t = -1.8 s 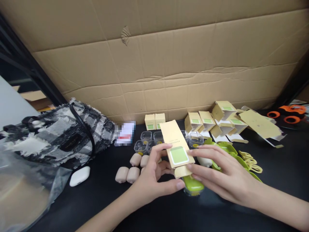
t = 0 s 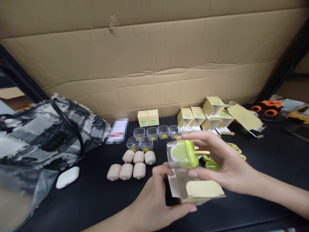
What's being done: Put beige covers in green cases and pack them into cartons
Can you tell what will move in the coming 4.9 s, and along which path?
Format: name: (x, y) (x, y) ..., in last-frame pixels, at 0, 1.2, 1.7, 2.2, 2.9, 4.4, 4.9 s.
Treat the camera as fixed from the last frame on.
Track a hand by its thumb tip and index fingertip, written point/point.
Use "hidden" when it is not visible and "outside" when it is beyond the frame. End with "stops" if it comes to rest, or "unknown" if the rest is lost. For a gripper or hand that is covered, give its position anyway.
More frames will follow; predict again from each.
yellow carton with green label: (194, 188) (190, 184) (188, 181) (188, 181) (188, 182) (164, 115) (164, 115)
assembled green and clear case: (182, 155) (182, 175) hidden hidden hidden hidden hidden
green case lid: hidden (196, 138) (196, 138) (196, 138) (196, 138) (201, 138) (183, 176)
left hand: (193, 210)/(174, 178) (182, 204)/(181, 163) (185, 208)/(182, 183) (183, 203)/(174, 163) (181, 203)/(180, 172) (172, 188)/(182, 192) (183, 190)/(172, 156)
right hand: (190, 169)/(185, 138) (201, 169)/(182, 168) (190, 172)/(182, 166) (183, 165)/(181, 167) (185, 180)/(186, 173) (201, 137)/(204, 133) (190, 192)/(195, 189)

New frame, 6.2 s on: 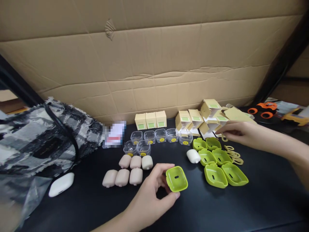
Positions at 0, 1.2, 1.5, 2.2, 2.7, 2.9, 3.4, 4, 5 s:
green case lid: (177, 179) (179, 176) (179, 175) (180, 179) (182, 181) (181, 181) (186, 187) (182, 175) (180, 185)
off-white rounded cover: (194, 156) (194, 156) (194, 156) (194, 156) (194, 156) (194, 156) (194, 156) (194, 156) (191, 166)
yellow hanging loop: (221, 136) (181, 178) (181, 177) (182, 178) (182, 178) (182, 178) (173, 185) (179, 175) (177, 185)
left hand: (178, 194)/(176, 170) (179, 187)/(176, 166) (179, 186)/(177, 164) (180, 190)/(180, 167) (178, 186)/(177, 182) (173, 186)/(176, 185) (174, 192)/(171, 194) (174, 184)/(172, 164) (173, 177)/(187, 185)
right hand: (222, 135)/(215, 137) (188, 182)/(179, 180) (188, 180)/(180, 180) (187, 181)/(182, 185) (188, 179)/(185, 181) (187, 199)/(183, 156) (193, 199)/(180, 172) (189, 184)/(176, 167) (196, 176)/(187, 157)

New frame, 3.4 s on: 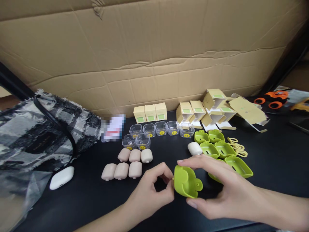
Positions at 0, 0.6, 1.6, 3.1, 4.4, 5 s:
green case lid: (186, 182) (182, 170) (178, 180) (185, 197) (210, 163) (213, 139)
off-white rounded cover: (195, 149) (195, 149) (190, 162) (185, 192) (209, 158) (207, 134)
clear case with yellow sticker: (143, 142) (143, 142) (143, 142) (143, 142) hidden (151, 135)
yellow hanging loop: (173, 179) (178, 170) (177, 179) hidden hidden hidden
left hand: (174, 186)/(170, 188) (173, 179)/(171, 158) (172, 171)/(187, 179) (179, 186)/(182, 187) (161, 160)/(166, 154) (153, 140)/(154, 143)
right hand: (193, 193)/(180, 166) (189, 178)/(175, 162) (197, 170)/(187, 151) (189, 197)/(176, 192) (203, 175)/(209, 150) (207, 145)/(205, 128)

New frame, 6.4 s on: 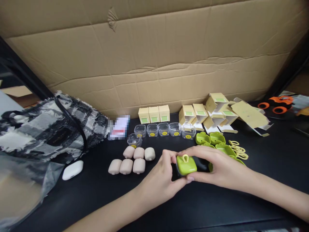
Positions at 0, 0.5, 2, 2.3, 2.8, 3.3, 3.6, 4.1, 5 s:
green case lid: (186, 165) (185, 165) (178, 136) (178, 136) (178, 136) (178, 136) (178, 136) (178, 136) (177, 143)
clear case with yellow sticker: (181, 172) (180, 171) hidden hidden hidden hidden hidden (174, 142) (168, 150)
yellow carton with green label: (217, 102) (217, 102) (179, 162) (175, 159) (178, 160) (179, 162) (178, 163) (186, 173) (188, 178)
yellow hanging loop: (185, 159) (185, 161) hidden hidden hidden hidden hidden (173, 133) (182, 133)
left hand: (188, 179)/(176, 167) (184, 176)/(182, 157) (182, 192)/(168, 145) (179, 182)/(174, 150) (177, 184)/(174, 148) (184, 196)/(174, 151) (180, 194)/(175, 155) (180, 190)/(172, 157) (186, 195)/(166, 169)
right hand: (187, 178)/(179, 159) (190, 178)/(179, 160) (202, 207)/(184, 160) (198, 210)/(183, 175) (203, 190)/(187, 187) (199, 180)/(192, 175) (197, 180)/(190, 176) (210, 157)/(209, 163) (183, 136)/(182, 138)

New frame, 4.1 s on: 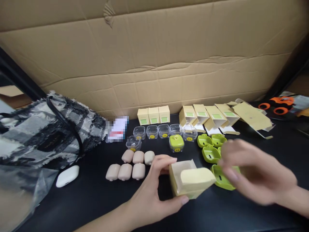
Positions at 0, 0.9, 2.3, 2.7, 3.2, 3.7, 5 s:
green case lid: (176, 140) (180, 150) hidden hidden hidden hidden hidden
clear case with yellow sticker: (177, 146) (172, 158) hidden hidden hidden hidden hidden
yellow carton with green label: (190, 180) (191, 186) (190, 182) (190, 182) (190, 182) (189, 183) (173, 113)
yellow hanging loop: (176, 138) (187, 139) hidden hidden hidden hidden hidden
left hand: (184, 199)/(175, 164) (191, 206)/(168, 177) (188, 206)/(172, 166) (187, 206)/(179, 168) (188, 206)/(180, 169) (184, 204)/(180, 171) (178, 203)/(179, 179)
right hand: (218, 166)/(217, 172) (188, 142)/(187, 144) (191, 171)/(179, 172) (185, 166)/(178, 163) (184, 167)/(182, 172) (196, 206)/(187, 178) (172, 106)/(171, 102)

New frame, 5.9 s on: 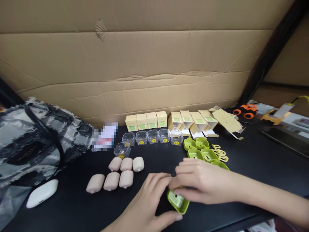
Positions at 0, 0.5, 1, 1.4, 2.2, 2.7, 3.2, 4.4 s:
green case lid: (178, 200) (168, 179) (167, 175) (167, 177) (168, 178) (170, 181) (172, 183) (182, 199)
yellow hanging loop: hidden hidden hidden (209, 140) (168, 180) hidden hidden (168, 197)
left hand: (179, 220)/(176, 184) (171, 193)/(165, 167) (161, 171)/(163, 163) (161, 171)/(164, 164) (166, 175)/(172, 184) (168, 179)/(176, 180) (171, 189)/(180, 186) (162, 204)/(158, 205)
right hand: (177, 186)/(173, 185) (216, 142)/(217, 149) (208, 136)/(201, 135) (210, 144)/(213, 148) (177, 183)/(169, 185) (179, 183)/(169, 180) (180, 185)/(175, 188) (188, 217)/(174, 184)

